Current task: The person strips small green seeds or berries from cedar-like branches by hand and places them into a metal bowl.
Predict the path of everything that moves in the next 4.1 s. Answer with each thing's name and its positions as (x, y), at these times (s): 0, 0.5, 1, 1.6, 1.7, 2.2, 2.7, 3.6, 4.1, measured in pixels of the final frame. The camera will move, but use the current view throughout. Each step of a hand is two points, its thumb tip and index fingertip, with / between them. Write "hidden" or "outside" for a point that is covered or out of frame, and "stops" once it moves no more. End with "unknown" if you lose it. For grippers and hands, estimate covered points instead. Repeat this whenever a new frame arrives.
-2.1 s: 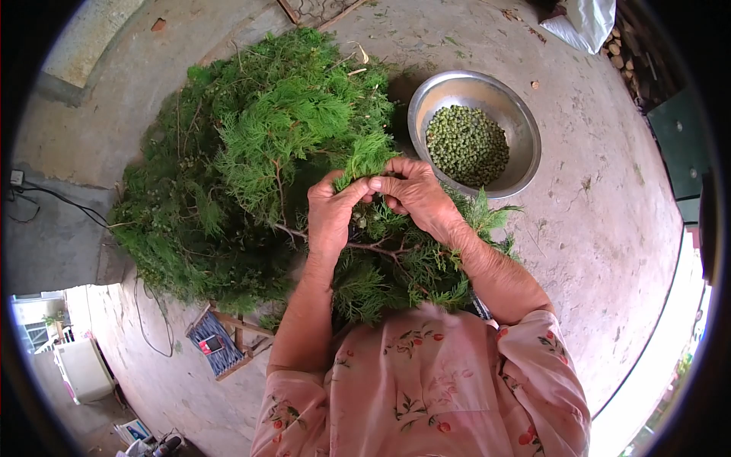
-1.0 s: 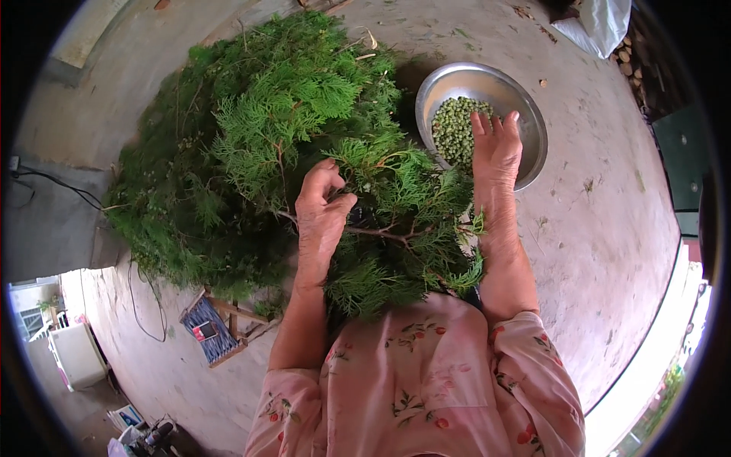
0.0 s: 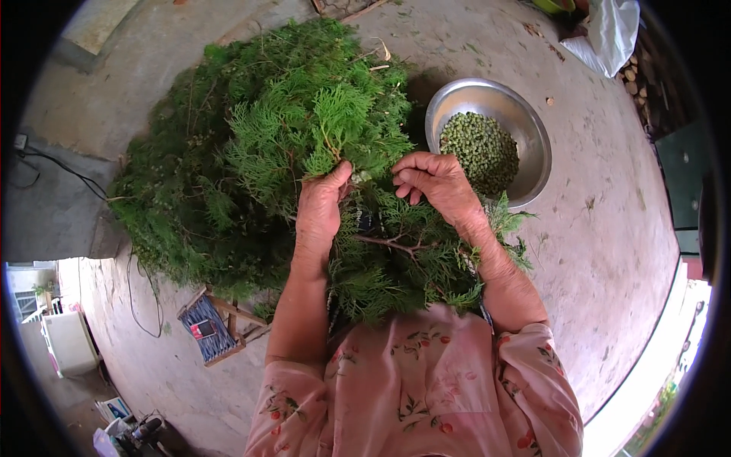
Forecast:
handful of green seeds: hidden (381, 188) (382, 189) (382, 184) (383, 183) (405, 155) hidden hidden hidden
left hand: (345, 161)/(350, 156) (372, 177)/(369, 163) (376, 185)/(377, 180) (372, 176)/(370, 184) (374, 176)/(371, 184) (356, 165)/(357, 165) (375, 169)/(373, 175) (375, 174)/(372, 189) (386, 177)/(381, 173)
right hand: (403, 173)/(394, 173) (392, 185)/(384, 168) (393, 179)/(384, 171) (391, 177)/(404, 176) (393, 174)/(405, 176) (408, 147)/(398, 142) (378, 178)/(384, 168) (393, 177)/(398, 185) (398, 178)/(393, 181)

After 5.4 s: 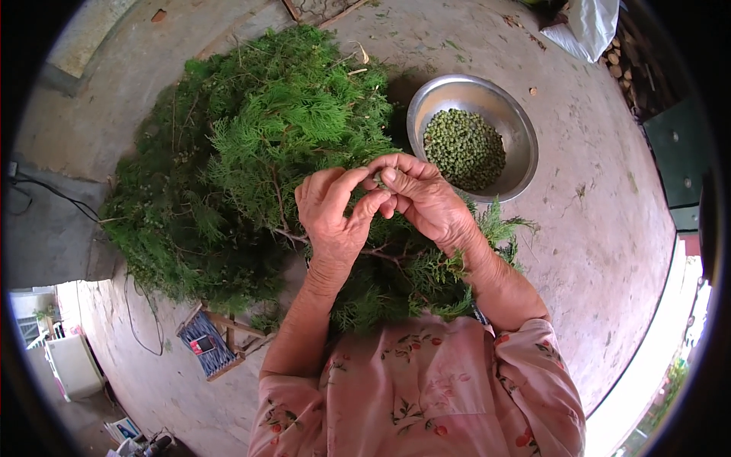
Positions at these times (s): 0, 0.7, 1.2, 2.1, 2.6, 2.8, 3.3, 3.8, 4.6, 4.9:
large leafy cedar branch: (354, 217) (354, 217) (354, 217) (347, 215) (341, 209) (341, 211) (337, 209) stops
left hand: (382, 188)/(361, 169) (344, 176)/(346, 179) (360, 183)/(361, 172) (327, 229)/(320, 209) (327, 210)/(314, 211) (347, 212)/(324, 207) (337, 194)/(336, 192) (310, 192)/(316, 181) (335, 192)/(338, 197) (339, 205)/(342, 203)
right hand: (390, 168)/(375, 169) (402, 154)/(386, 159) (439, 137)/(371, 154) (418, 147)/(398, 149) (439, 119)/(414, 115) (426, 130)/(404, 129) (386, 168)/(372, 173) (365, 194)/(352, 180) (372, 213)/(387, 207) (408, 212)/(417, 210)

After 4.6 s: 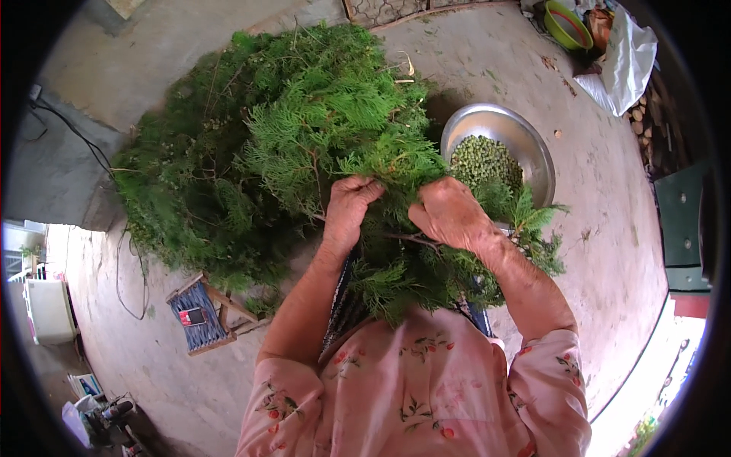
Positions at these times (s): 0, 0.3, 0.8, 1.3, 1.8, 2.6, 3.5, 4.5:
large leafy cedar branch: (379, 200) (378, 202) (398, 216) (399, 211) (394, 214) (390, 212) (386, 210) (377, 194)
left hand: (381, 185)/(382, 190) (381, 198)/(384, 197) (396, 221)/(401, 197) (398, 233)/(390, 209) (396, 229)/(387, 212) (407, 230)/(398, 211) (391, 213)/(388, 188) (326, 212)/(335, 190)
right hand: (414, 211)/(428, 208) (454, 215)/(461, 214) (549, 155)/(549, 137) (422, 128)/(420, 123) (395, 145)/(393, 138) (417, 140)/(419, 146) (478, 140)/(480, 136) (459, 280)/(456, 275)

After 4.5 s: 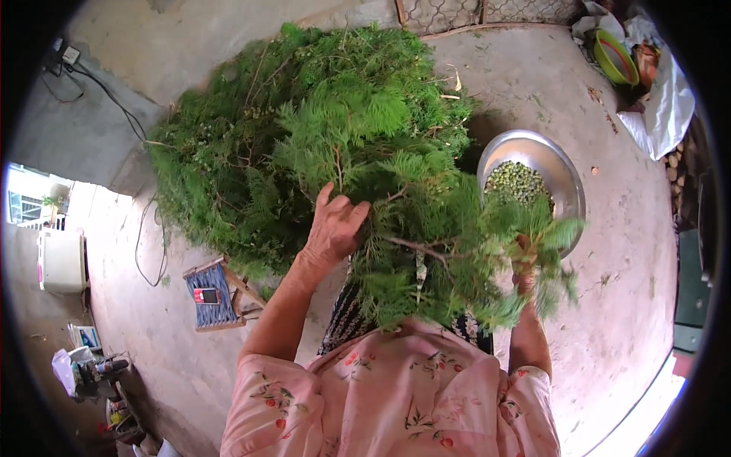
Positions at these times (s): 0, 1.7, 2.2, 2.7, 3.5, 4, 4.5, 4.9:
large leafy cedar branch: (405, 211) (404, 3) (405, 29) (383, 47) (339, 76) (365, 82) (374, 83) (342, 78)
right hand: (472, 308)/(469, 302) (465, 220)/(463, 222) (443, 219)/(456, 201) (454, 249)/(461, 239) (439, 243)/(452, 240) (448, 223)/(462, 225) (430, 218)/(451, 222) (424, 242)/(436, 238)

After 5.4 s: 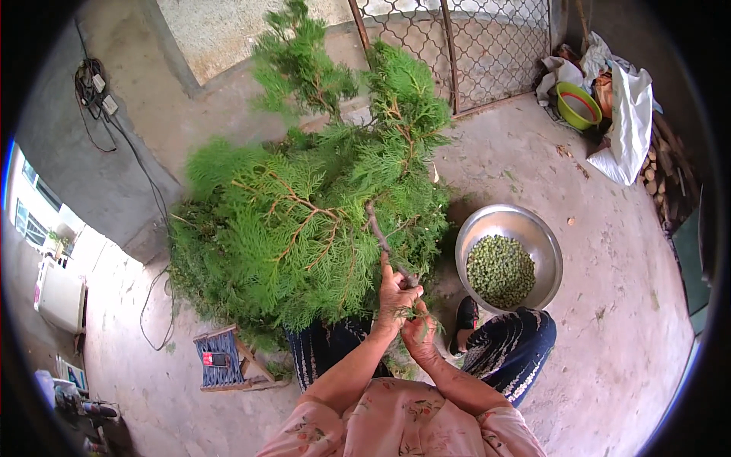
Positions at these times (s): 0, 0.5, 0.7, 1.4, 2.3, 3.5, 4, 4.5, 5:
large leafy cedar branch: (331, 183) (343, 164) (322, 156) (327, 218) (352, 176) (353, 180) (364, 215) (369, 220) (385, 221)
left hand: (421, 287)/(384, 255) (402, 276)/(401, 262) (320, 226)/(330, 209) (403, 317)/(407, 313) (400, 301)/(400, 295) (370, 253)/(365, 234) (339, 244)/(330, 225) (416, 281)/(415, 286) (434, 281)/(436, 281)
right hand: (402, 316)/(408, 304) (406, 308)/(411, 291) (410, 311)/(416, 289) (409, 331)/(413, 321) (447, 292)/(441, 287) (417, 309)/(425, 313) (408, 331)/(414, 331) (411, 334)/(421, 337) (432, 346)/(444, 341)

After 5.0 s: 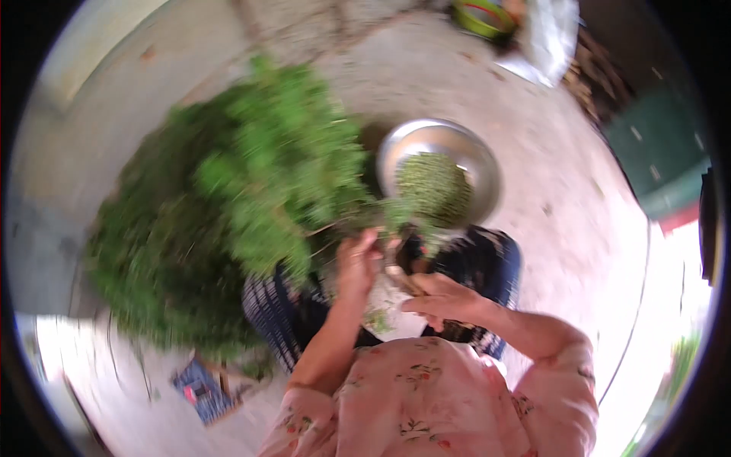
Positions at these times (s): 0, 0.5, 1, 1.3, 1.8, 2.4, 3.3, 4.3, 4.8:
large leafy cedar branch: (291, 177) (292, 164) (364, 143) (495, 93) (664, 360) (643, 382) (643, 382) hidden hidden
left hand: (372, 231)/(374, 230) (324, 223)/(333, 217) (356, 199)/(339, 181) (502, 200)/(488, 163) (481, 230)/(474, 210) (479, 210)/(472, 198) (284, 249)/(279, 235) (177, 258)/(180, 252) (164, 278)/(166, 271)
right hand: (401, 309)/(410, 295) (403, 283)/(409, 268) (431, 222)/(436, 236) (604, 215)/(597, 218) (614, 411)/(614, 409) (559, 323)/(560, 322) (495, 189)/(494, 182) (263, 211)/(260, 208) (267, 203)/(266, 201)

